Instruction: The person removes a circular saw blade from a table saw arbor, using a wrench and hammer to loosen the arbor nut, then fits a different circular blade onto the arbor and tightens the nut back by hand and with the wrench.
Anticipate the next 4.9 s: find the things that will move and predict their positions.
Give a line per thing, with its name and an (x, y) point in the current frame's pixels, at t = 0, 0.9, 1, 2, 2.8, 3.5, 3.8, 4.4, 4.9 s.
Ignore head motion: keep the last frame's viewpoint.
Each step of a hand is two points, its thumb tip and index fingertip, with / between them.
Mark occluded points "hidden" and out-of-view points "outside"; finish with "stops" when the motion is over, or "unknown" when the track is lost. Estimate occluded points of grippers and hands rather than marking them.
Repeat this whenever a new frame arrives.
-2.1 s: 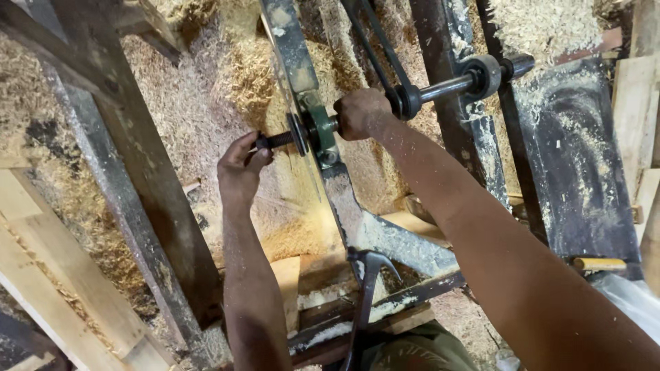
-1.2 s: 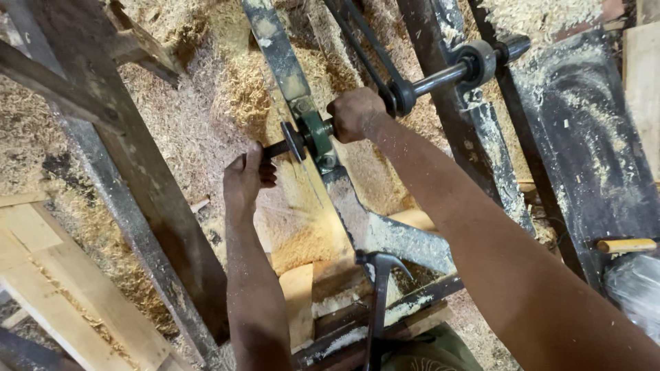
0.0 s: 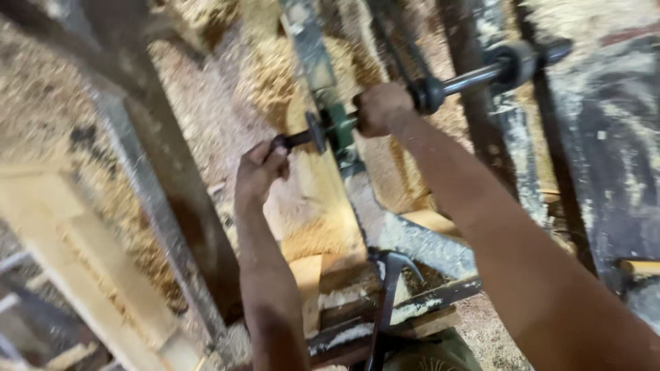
left hand: (282, 145)/(287, 141) (288, 151)/(277, 145) (291, 148)/(281, 139) (286, 142)/(282, 145) (287, 135)/(282, 131) (287, 137)/(284, 141) (276, 126)/(292, 141) (274, 117)/(293, 134) (288, 136)/(285, 124)

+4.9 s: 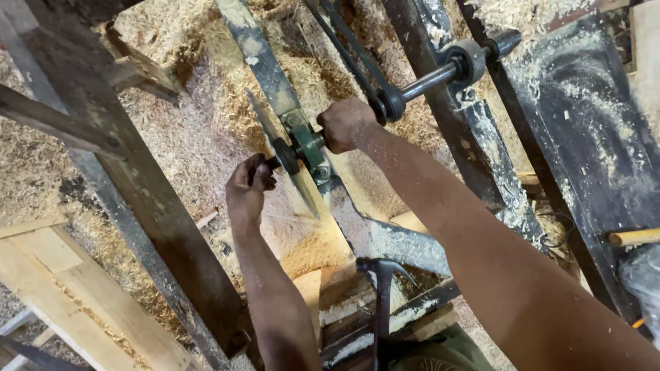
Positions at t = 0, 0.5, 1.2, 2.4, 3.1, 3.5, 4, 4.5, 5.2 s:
left hand: (265, 167)/(261, 156) (265, 167)/(258, 153) (248, 153)/(272, 178) (255, 154)/(267, 156) (260, 152)/(277, 162) (264, 168)/(262, 155) (255, 154)/(270, 163) (269, 160)/(268, 155) (248, 151)/(274, 165)

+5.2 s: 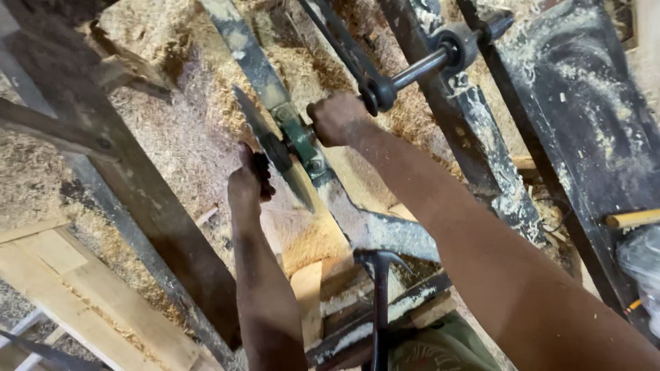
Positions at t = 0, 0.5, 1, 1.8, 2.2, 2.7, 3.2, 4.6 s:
left hand: (242, 147)/(268, 160) (251, 148)/(263, 159) (253, 156)/(253, 150) (257, 159)/(254, 152) (260, 159)/(257, 149) (253, 151)/(271, 164) (267, 151)/(267, 155) (251, 149)/(267, 161)
right hand: (325, 128)/(323, 120) (332, 128)/(332, 123) (329, 129)/(330, 123) (331, 129)/(333, 124) (333, 128)/(337, 125) (329, 130)/(327, 118) (331, 127)/(344, 125) (333, 129)/(335, 123)

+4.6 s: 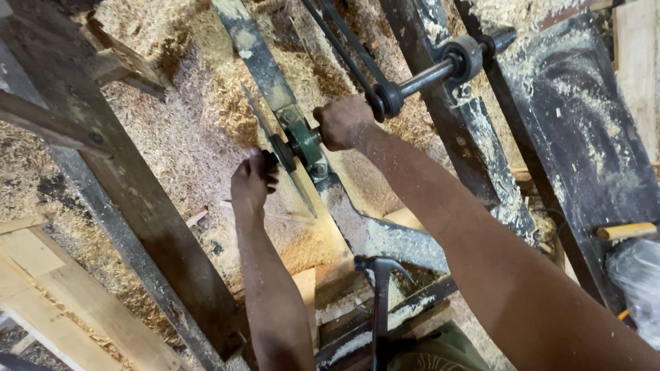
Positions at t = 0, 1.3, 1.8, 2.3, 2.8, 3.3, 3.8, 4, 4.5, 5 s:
left hand: (252, 150)/(267, 163) (251, 144)/(270, 158) (259, 155)/(265, 153) (265, 158)/(261, 150) (271, 160)/(255, 141) (270, 167)/(256, 143) (263, 156)/(265, 156) (261, 146)/(274, 159) (264, 151)/(261, 147) (267, 157)/(265, 150)

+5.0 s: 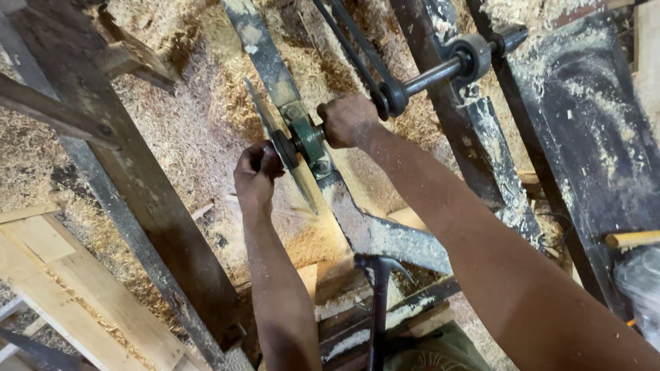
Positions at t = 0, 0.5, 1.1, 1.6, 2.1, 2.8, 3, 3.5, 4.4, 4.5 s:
claw hammer with dark handle: (378, 299) (378, 299) (378, 299) (378, 299) (378, 299) (379, 285) (336, 280) (248, 210) (260, 175) (249, 178)
left hand: (270, 150)/(268, 143) (260, 135)/(275, 151) (266, 144)/(272, 152) (269, 141)/(279, 156) (263, 143)/(278, 156) (396, 307)/(380, 293) (356, 307)/(326, 288) (279, 212)/(272, 210) (283, 179)/(276, 183) (269, 182)/(264, 185)
right hand: (336, 129)/(347, 127) (333, 128)/(337, 123) (333, 127)/(334, 119) (338, 116)/(340, 116) (330, 119)/(335, 111) (330, 115)/(347, 107) (330, 120)/(341, 109) (334, 125)/(348, 120) (336, 127)/(345, 114) (335, 125)/(347, 114)

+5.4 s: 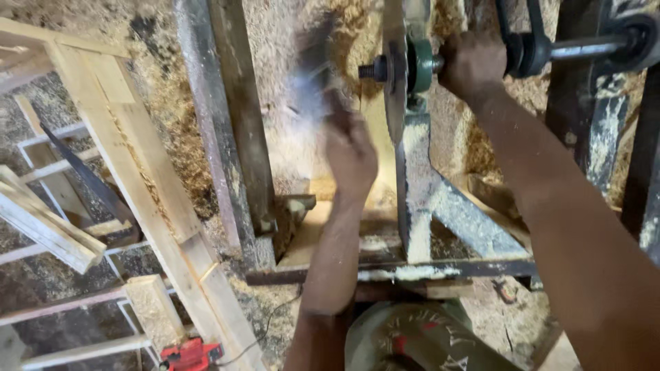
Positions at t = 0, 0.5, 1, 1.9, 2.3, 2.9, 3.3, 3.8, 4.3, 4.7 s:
claw hammer with dark handle: (332, 106) (323, 124) (317, 131) (280, 185) (326, 88) (320, 90) (348, 61) (360, 134) (364, 124) (357, 112)
left hand: (361, 118)/(350, 114) (349, 133)/(339, 121) (353, 124)/(351, 120) (325, 159)/(315, 151) (342, 107)/(335, 104) (343, 113)/(337, 113) (367, 84)/(356, 81) (371, 137)/(370, 138) (383, 125)/(386, 138) (364, 110)/(374, 123)
right hand: (443, 53)/(452, 55) (451, 54)/(455, 54) (456, 52)/(457, 50) (448, 70)/(458, 66) (443, 73)/(458, 72) (446, 68)/(456, 62) (448, 64)/(462, 58) (447, 63)/(463, 53) (461, 53)/(464, 26) (456, 64)/(479, 47)

